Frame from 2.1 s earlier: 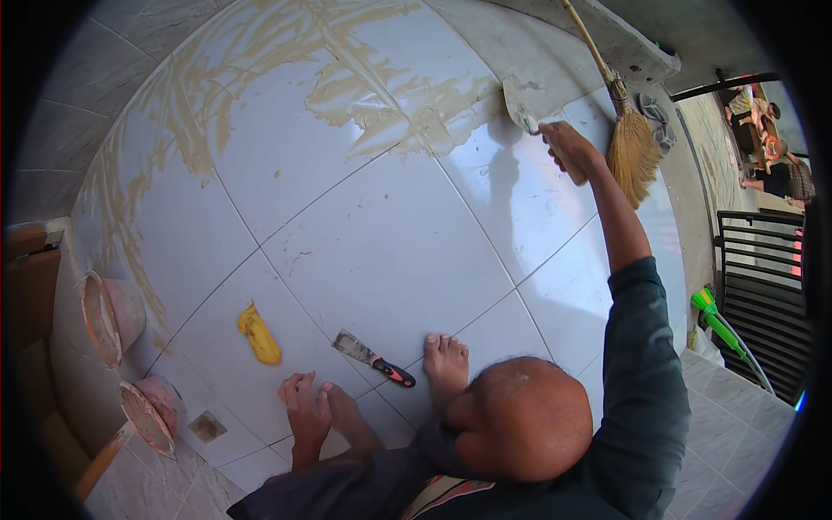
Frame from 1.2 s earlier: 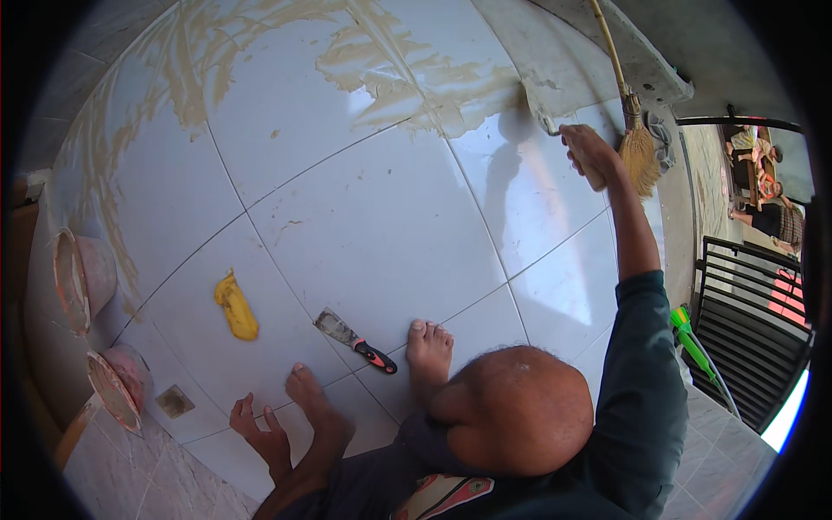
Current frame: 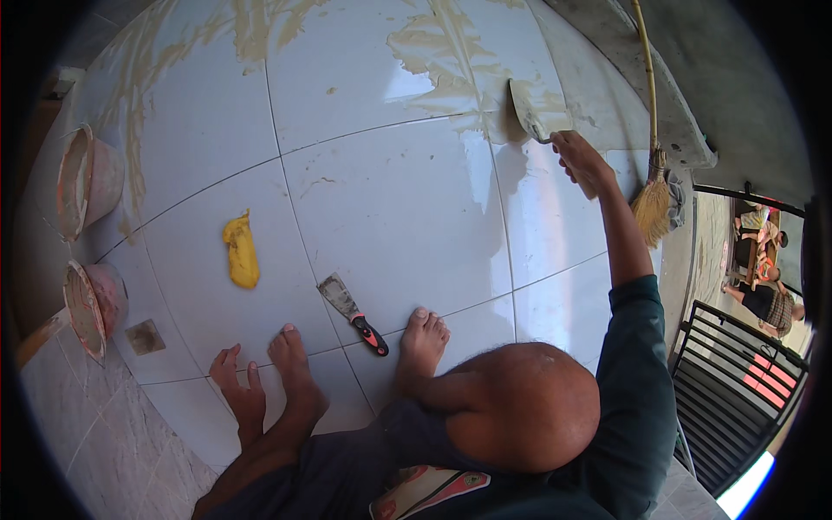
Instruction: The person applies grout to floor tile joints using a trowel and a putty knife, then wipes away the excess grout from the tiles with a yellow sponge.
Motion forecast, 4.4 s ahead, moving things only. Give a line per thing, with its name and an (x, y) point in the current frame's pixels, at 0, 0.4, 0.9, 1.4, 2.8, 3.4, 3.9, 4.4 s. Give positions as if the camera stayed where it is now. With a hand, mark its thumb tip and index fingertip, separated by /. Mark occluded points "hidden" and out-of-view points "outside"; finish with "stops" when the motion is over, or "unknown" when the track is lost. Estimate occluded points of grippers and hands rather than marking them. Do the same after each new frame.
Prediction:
pointed trowel with wooden handle: (537, 130) (476, 49) (475, 179) (472, 153) (389, 45) (291, 86) (301, 130) (264, 95)
putty knife with black and red handle: (355, 316) (355, 316) (355, 316) (355, 316) (177, 350) (187, 355) stops
yellow sponge: (241, 251) (241, 251) (241, 251) (241, 251) (241, 251) (241, 251) (217, 250) (153, 262)
left hand: (250, 369)/(236, 349) (257, 368)/(243, 348) (252, 363)/(239, 344) (264, 346)/(251, 324) (182, 349)/(164, 339) (246, 289)/(214, 265) (241, 270)/(217, 241) (173, 265)/(151, 257)
right hand: (550, 138)/(555, 155) (484, 56)/(488, 68) (499, 169)/(514, 171) (488, 163)/(498, 166) (413, 45)/(422, 64) (308, 73)/(331, 80) (328, 131)/(345, 132) (275, 86)/(296, 97)

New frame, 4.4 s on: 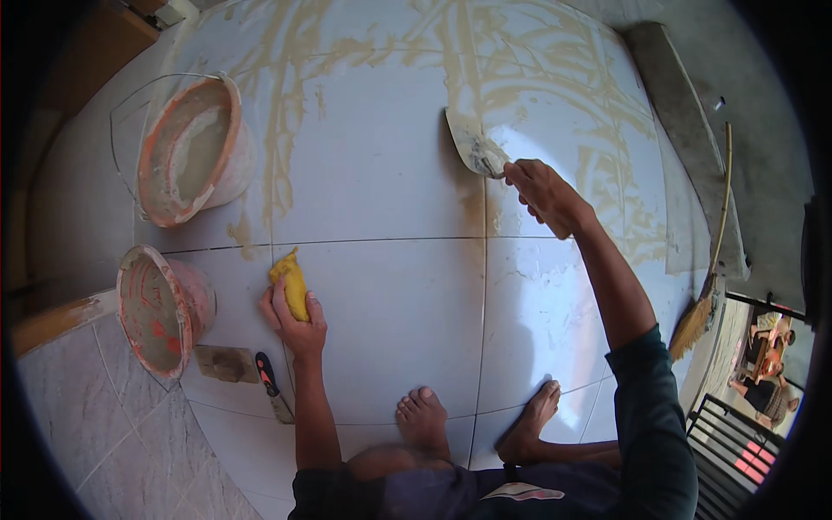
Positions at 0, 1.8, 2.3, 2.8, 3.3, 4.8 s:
pointed trowel with wooden handle: (490, 161) (504, 174) (561, 162) (498, 174) (650, 158) (614, 111)
yellow sponge: (291, 286) (296, 280) (297, 280) (296, 281) (279, 286) (296, 396)
left hand: (310, 293)/(283, 275) (315, 289)/(289, 275) (313, 287)/(289, 273) (315, 289)/(290, 275) (297, 293)/(278, 282) (297, 358)/(287, 338)
right hand: (513, 163)/(519, 179) (529, 198)/(534, 198) (567, 178)/(564, 185) (534, 180)/(537, 197) (653, 162)/(651, 175) (628, 121)/(627, 124)

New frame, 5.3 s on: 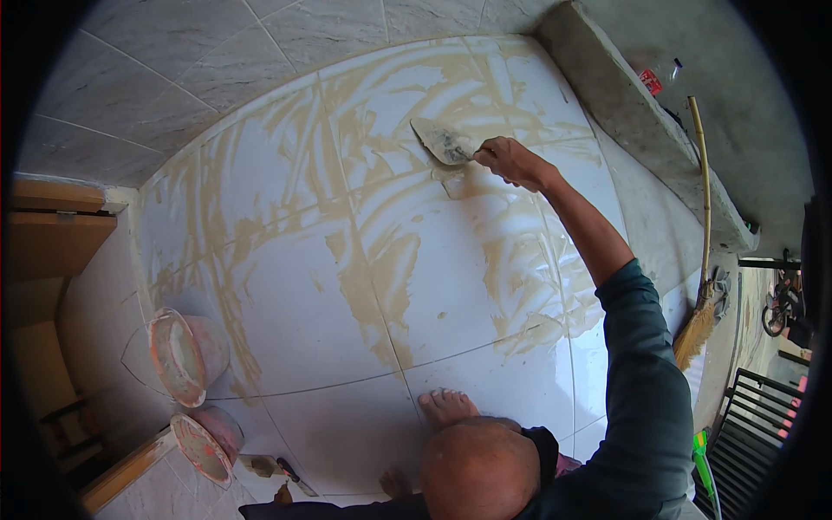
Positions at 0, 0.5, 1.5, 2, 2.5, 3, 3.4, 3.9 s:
pointed trowel with wooden handle: (458, 151) (482, 76) (232, 130) (428, 57) (534, 61) (541, 54) (546, 50) (407, 154)
yellow sponge: (283, 495) (282, 455) (288, 346) (281, 346) (266, 342) (263, 353) (267, 322) (333, 208)
left hand: (289, 469)/(283, 456) (287, 465)/(284, 454) (262, 355)/(261, 335) (260, 348)/(264, 330) (283, 306)/(288, 306) (309, 290)/(309, 301) (254, 317)/(261, 300) (316, 206)/(328, 175)
right hand: (483, 153)/(490, 161) (493, 81)/(500, 90) (233, 123)/(236, 123) (442, 42)/(443, 43) (547, 63)/(549, 74) (534, 62)/(541, 66) (533, 62)/(536, 62) (430, 158)/(431, 142)

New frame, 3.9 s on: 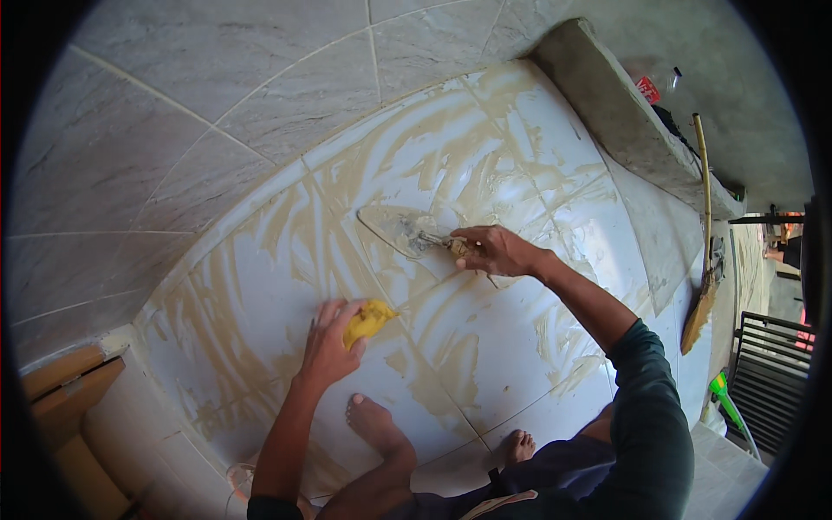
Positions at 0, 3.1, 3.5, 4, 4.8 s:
right hand: (465, 258)/(457, 232) (486, 89)/(489, 83) (471, 83)/(466, 85) (317, 164)/(328, 167) (314, 153)/(319, 169)

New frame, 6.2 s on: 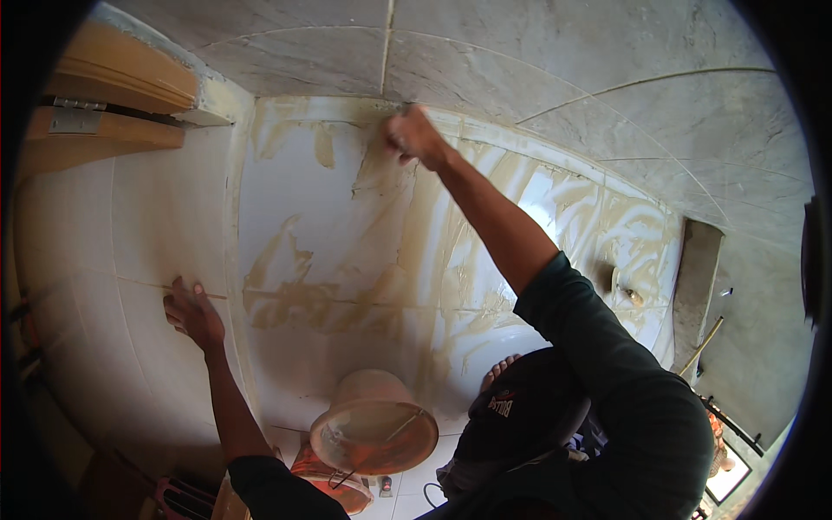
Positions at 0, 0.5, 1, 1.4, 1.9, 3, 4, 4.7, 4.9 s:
right hand: (386, 125)/(388, 141) (452, 98)/(446, 110) (521, 145)/(518, 151) (421, 142)/(424, 128) (306, 115)/(303, 125) (276, 129)/(277, 108) (264, 200)/(260, 178) (289, 321)/(260, 293) (287, 309)/(258, 277)

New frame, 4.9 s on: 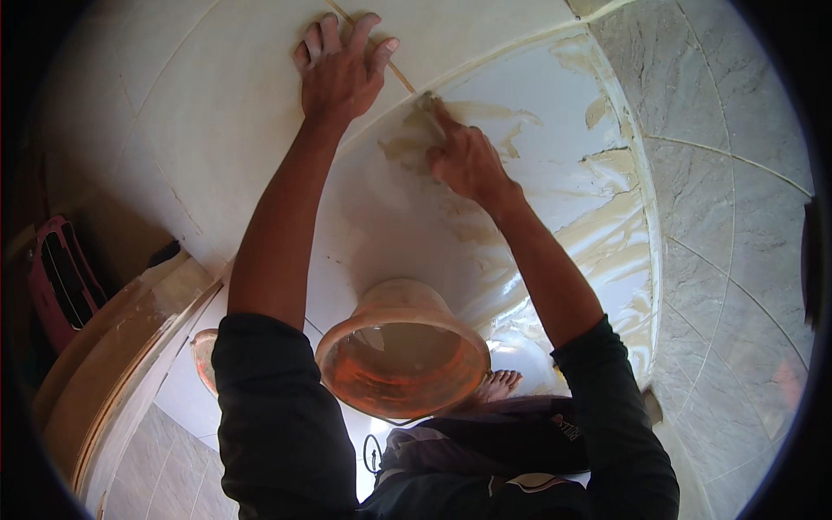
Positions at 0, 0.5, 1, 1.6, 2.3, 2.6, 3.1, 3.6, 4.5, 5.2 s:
left hand: (385, 44)/(365, 16) (371, 53)/(356, 25) (370, 55)/(355, 28) (373, 58)/(356, 30) (374, 57)/(353, 28) (377, 56)/(356, 27) (374, 55)/(355, 27) (376, 51)/(354, 25) stops
right hand: (426, 165)/(426, 111) (489, 135)/(478, 95) (566, 53)/(576, 32) (591, 35)/(581, 31) (560, 45)/(575, 34) (574, 55)/(566, 52) (599, 40)/(603, 43) (597, 56)/(593, 56) (575, 51)/(565, 39) (574, 54)/(566, 40)

